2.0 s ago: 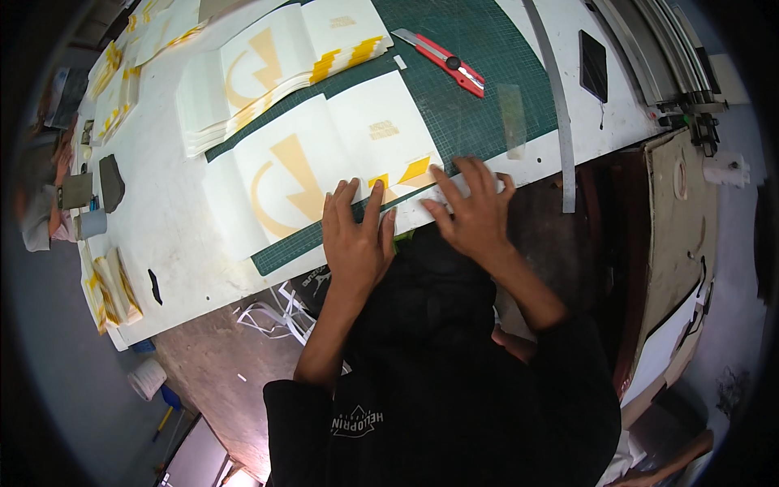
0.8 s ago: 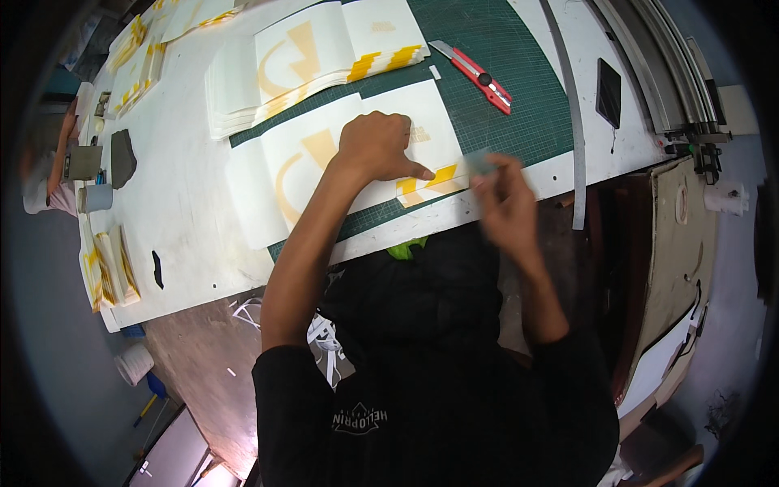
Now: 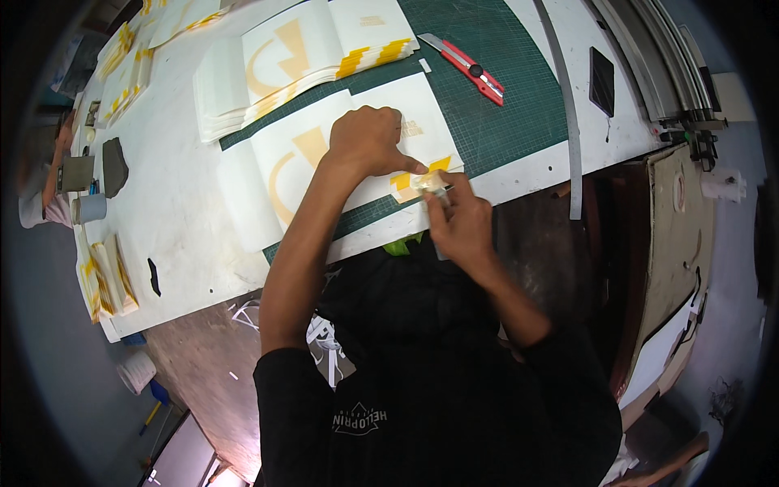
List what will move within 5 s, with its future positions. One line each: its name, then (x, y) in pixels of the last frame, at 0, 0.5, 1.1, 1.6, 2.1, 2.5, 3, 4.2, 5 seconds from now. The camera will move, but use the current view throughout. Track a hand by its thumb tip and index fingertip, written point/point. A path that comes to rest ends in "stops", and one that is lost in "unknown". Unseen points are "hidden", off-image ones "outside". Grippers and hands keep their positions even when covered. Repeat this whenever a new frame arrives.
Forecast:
white paper sheet with yellow print: (341, 158) (342, 159) (200, 131) (300, 45) (308, 47) stops
clear plastic strip: (436, 207) (532, 127) (521, 111) (518, 112) (521, 119) stops
left hand: (419, 177)/(386, 144) (431, 183)/(413, 157) (98, 93)/(99, 94) (372, 37)/(368, 27) (387, 182)/(390, 170) (390, 194)/(391, 178) (404, 200)/(395, 178) (399, 214)/(383, 187) (385, 190)/(388, 182)
right hand: (429, 195)/(441, 174) (529, 117)/(542, 108) (525, 97)/(532, 93) (523, 98)/(530, 92) (473, 149)/(478, 142) (464, 158)/(465, 155) (448, 160)/(455, 154) (429, 176)/(437, 170) (439, 180)/(438, 167)

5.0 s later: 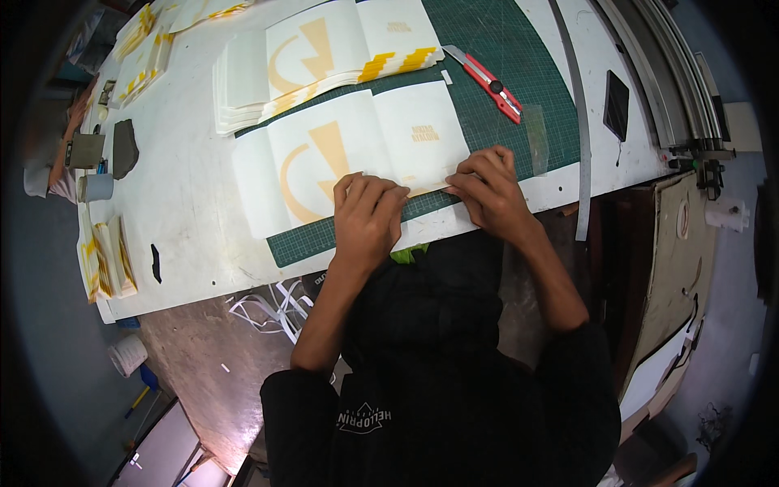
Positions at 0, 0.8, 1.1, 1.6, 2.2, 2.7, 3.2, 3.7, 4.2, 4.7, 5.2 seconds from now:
white paper sheet with yellow print: (353, 156) (382, 141) (376, 124) (378, 157) (373, 182) (370, 188) (366, 198) (364, 194) (367, 198) (360, 135) (358, 138)
left hand: (398, 198)/(402, 191) (246, 188)/(242, 180) (205, 179)/(201, 181) (207, 188)/(204, 175) (185, 217)/(179, 197) (181, 228)/(179, 209) (182, 236)/(173, 213) (180, 233)/(176, 216) (187, 239)/(182, 221) (202, 191)/(199, 191) (204, 201)/(196, 197)
right hand: (452, 192)/(452, 180) (529, 117)/(527, 107) (530, 85)/(522, 73) (522, 98)/(513, 83) (530, 115)/(517, 94) (528, 124)/(517, 102) (520, 135)/(512, 107) (516, 146)/(506, 119) (511, 145)/(504, 110) (515, 111)/(501, 99) (546, 124)/(514, 110)

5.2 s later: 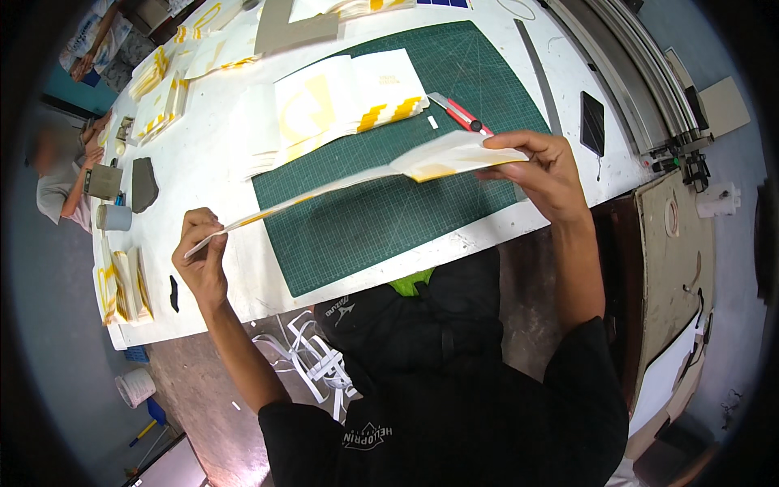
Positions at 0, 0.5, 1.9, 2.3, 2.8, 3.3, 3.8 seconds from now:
white paper sheet with yellow print: (359, 179) (361, 202) stops
left hand: (230, 232)/(224, 228) (270, 277)/(285, 254) (379, 248)/(391, 233) (390, 248)/(394, 230) (420, 246)/(420, 235) (418, 246)/(417, 228) (438, 259)/(414, 229)
right hand: (510, 152)/(485, 145) (452, 205)/(445, 198) (454, 206)/(451, 190) (457, 214)/(462, 191) (456, 219)/(462, 200) (438, 225)/(442, 219) (434, 216)/(442, 212)

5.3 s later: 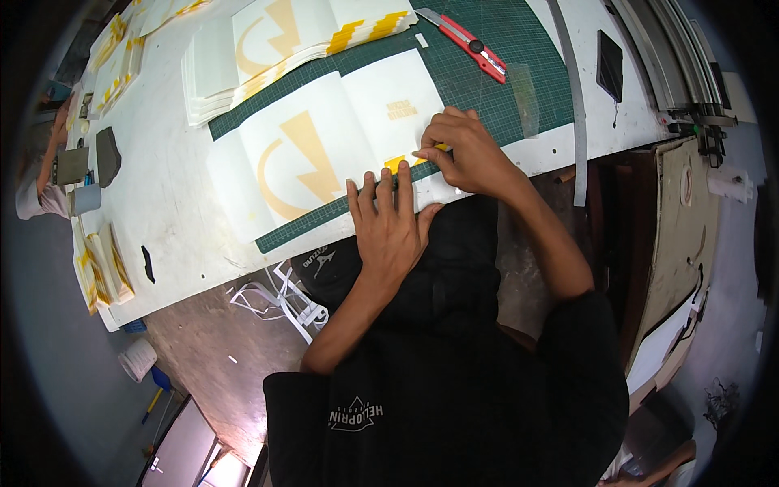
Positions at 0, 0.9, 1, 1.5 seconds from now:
right hand: (421, 153)/(431, 152) (429, 203)/(436, 166) (429, 203)/(436, 166) (437, 189)/(449, 155)

